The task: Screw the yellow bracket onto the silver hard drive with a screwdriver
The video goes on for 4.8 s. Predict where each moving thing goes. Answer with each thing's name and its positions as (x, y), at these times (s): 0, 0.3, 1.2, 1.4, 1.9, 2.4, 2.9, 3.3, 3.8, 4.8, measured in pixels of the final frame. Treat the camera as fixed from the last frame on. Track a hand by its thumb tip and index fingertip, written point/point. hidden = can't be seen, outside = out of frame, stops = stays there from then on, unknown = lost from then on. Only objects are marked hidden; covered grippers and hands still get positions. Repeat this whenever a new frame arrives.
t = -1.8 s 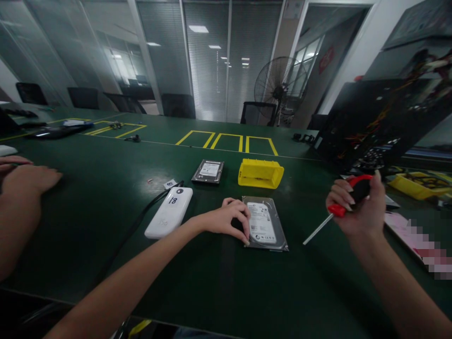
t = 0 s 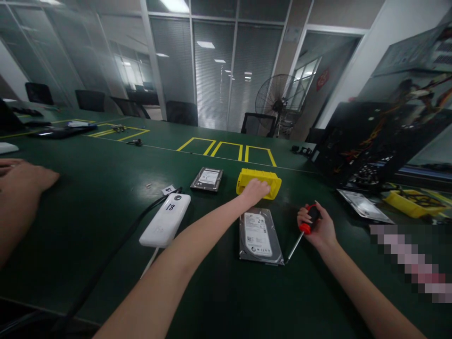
left hand: (265, 189)/(266, 190) (261, 187)/(261, 186) (252, 179)/(250, 167) (243, 181)/(241, 171) (242, 179)/(244, 172) (242, 179)/(245, 171) (243, 179)/(244, 168) (258, 201)/(259, 186) (261, 201)/(258, 193) (261, 195)/(262, 192)

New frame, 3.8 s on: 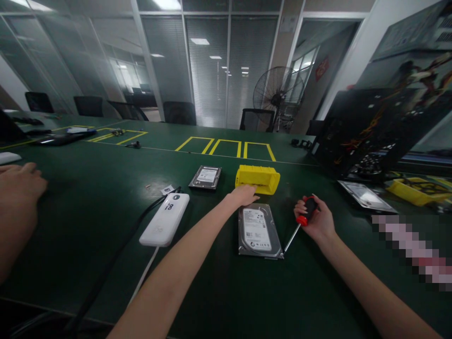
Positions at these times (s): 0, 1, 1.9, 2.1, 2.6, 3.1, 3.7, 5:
red and black screwdriver: (304, 218) (304, 218) (311, 223) (311, 233) stops
large silver hard drive: (258, 230) (258, 230) (258, 230) (258, 230) (258, 230) (255, 235) (274, 246) (274, 263)
left hand: (260, 197)/(257, 189) (260, 191)/(261, 188) (258, 194)/(256, 196) (256, 194)/(256, 196) (254, 198)/(252, 200) (248, 203)/(246, 204) (240, 238)/(239, 242) (265, 214)/(265, 216)
right hand: (311, 197)/(305, 198) (311, 197)/(305, 198) (301, 199)/(296, 200) (289, 203)/(286, 195) (290, 215)/(289, 202) (242, 261)/(247, 214) (307, 283)/(279, 218) (271, 302)/(284, 253)

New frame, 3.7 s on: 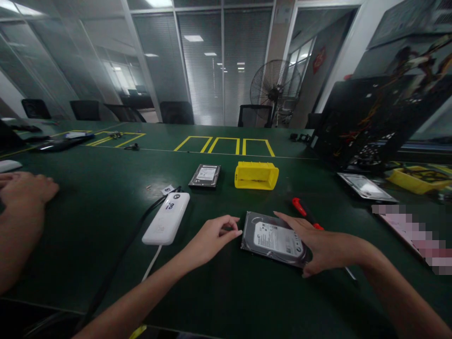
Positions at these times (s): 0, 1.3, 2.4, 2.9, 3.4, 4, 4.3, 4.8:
large silver hard drive: (275, 239) (276, 256) (267, 236) stops
left hand: (241, 233)/(240, 237) (265, 208)/(265, 211) (245, 202)/(248, 201) (249, 206)/(250, 206) stops
right hand: (308, 273)/(279, 212) (274, 293)/(285, 246) (268, 268)/(272, 215) (273, 271)/(271, 216) stops

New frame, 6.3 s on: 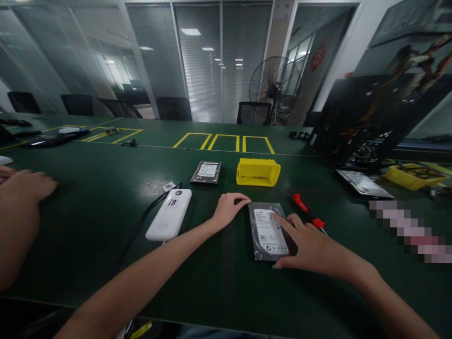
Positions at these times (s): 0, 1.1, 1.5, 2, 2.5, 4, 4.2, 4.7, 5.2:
red and black screwdriver: (316, 221) (316, 221) (316, 221) (316, 221) (316, 221) (309, 230) (328, 258) (330, 320) (308, 272)
large silver hard drive: (270, 231) (270, 231) (270, 231) (270, 231) (270, 231) (270, 231) (270, 231) (272, 231) (264, 211)
left hand: (249, 201)/(252, 202) (248, 204)/(252, 204) (248, 204)/(253, 203) (249, 205)/(254, 206) (248, 205)/(254, 204) (251, 200)/(251, 204) (250, 201)/(252, 204) (250, 199)/(251, 204) (246, 188)/(246, 191)
right hand: (277, 266)/(273, 214) (276, 266)/(273, 214) (277, 266)/(273, 214) (277, 266)/(273, 213) (279, 267)/(273, 215) (293, 209)/(294, 208) (296, 232)/(297, 230) (290, 256)/(269, 269) (275, 226)/(261, 237)

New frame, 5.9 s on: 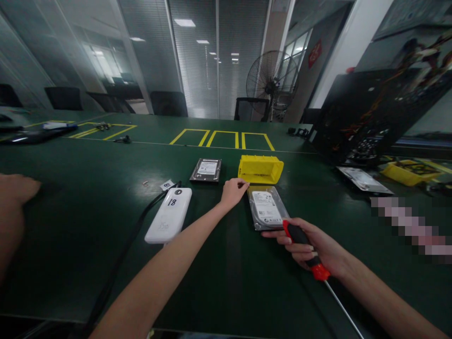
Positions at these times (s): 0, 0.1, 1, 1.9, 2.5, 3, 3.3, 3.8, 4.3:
red and black screwdriver: (318, 268) (318, 266) (307, 267) (307, 161) (258, 150) (261, 153) stops
right hand: (284, 220)/(268, 231) (285, 219)/(268, 230) (278, 218)/(260, 227) (312, 129)/(313, 126) (257, 123)/(257, 121) (258, 128)/(259, 125) stops

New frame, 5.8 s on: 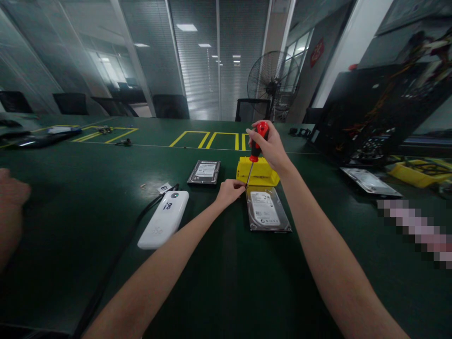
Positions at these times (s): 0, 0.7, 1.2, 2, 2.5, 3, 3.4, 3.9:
right hand: (249, 131)/(252, 126) (248, 132)/(249, 123) (246, 130)/(246, 122) (243, 131)/(245, 127) (244, 134)/(247, 124) (240, 136)/(247, 125) (243, 135)/(254, 125) (252, 124)/(251, 126)

